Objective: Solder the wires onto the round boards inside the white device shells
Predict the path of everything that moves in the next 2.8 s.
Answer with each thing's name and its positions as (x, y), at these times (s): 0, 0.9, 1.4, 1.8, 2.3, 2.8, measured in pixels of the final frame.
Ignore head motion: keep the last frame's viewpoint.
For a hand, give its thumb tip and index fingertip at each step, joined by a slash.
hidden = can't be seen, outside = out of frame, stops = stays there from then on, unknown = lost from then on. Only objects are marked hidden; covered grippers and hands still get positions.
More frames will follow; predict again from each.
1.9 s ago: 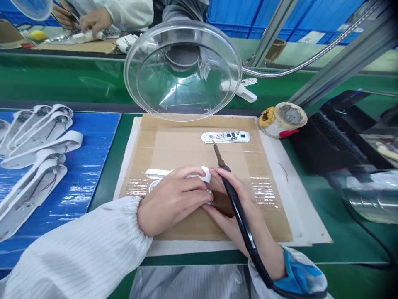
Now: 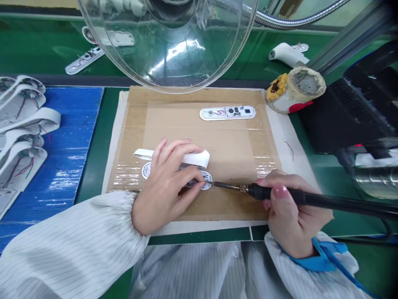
black soldering iron: (295, 196) (294, 193) (290, 193) (292, 208) (294, 200) (291, 210)
right hand: (271, 183)/(259, 185) (282, 178)/(268, 183) (273, 180)/(260, 183) (266, 193)/(258, 192) (284, 186)/(269, 188) (272, 196)/(260, 197)

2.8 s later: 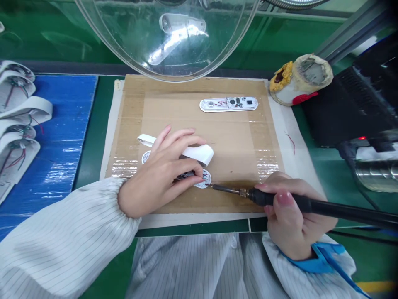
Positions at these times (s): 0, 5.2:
black soldering iron: (292, 202) (258, 150)
white oval panel with circuit board: (229, 105) (215, 149)
left hand: (200, 174)/(201, 179) (87, 153)/(104, 154)
right hand: (273, 188)/(261, 190) (229, 161)/(232, 136)

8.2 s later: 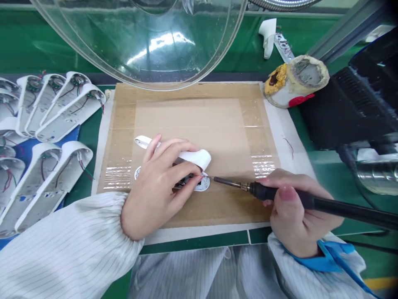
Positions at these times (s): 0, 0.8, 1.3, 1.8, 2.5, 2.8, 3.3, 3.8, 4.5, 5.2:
black soldering iron: (298, 199) (295, 199) (293, 200) (279, 197) (263, 192) (240, 200) (239, 191) (237, 192) (326, 201) (312, 201)
white oval panel with circuit board: (175, 179) (175, 179) (174, 179) (173, 179) (174, 185) (171, 186) (172, 180) (174, 178) (175, 183) (175, 183)
white plastic device shell: (178, 153) (177, 153) (178, 152) (178, 152) (174, 159) (175, 162) (174, 158) (171, 162) stops
left hand: (196, 174)/(197, 179) (195, 173)/(197, 180) (197, 172)/(199, 179) (196, 173)/(198, 180) (188, 185)/(197, 190) (210, 189)/(217, 186) (205, 183)/(211, 188) (192, 183)/(197, 191) (196, 182)/(197, 189) (197, 183)/(196, 191)

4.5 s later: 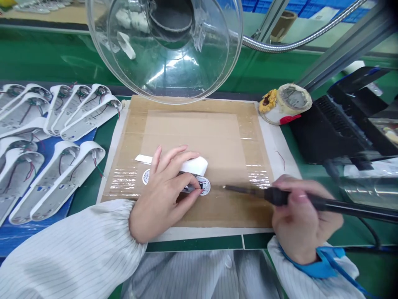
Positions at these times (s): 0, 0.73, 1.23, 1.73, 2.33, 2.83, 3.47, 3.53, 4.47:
black soldering iron: (305, 202) (294, 201) (287, 201) (279, 196) (282, 201) (279, 198) (277, 196) (277, 196) (322, 183)
left hand: (197, 184)/(197, 191) (197, 185)/(196, 192) (194, 180)/(199, 184) (195, 178)/(198, 184) (196, 178)/(197, 186) (197, 179)/(199, 186) (195, 179)/(198, 185) (195, 180)/(198, 185) (187, 171)/(184, 158)

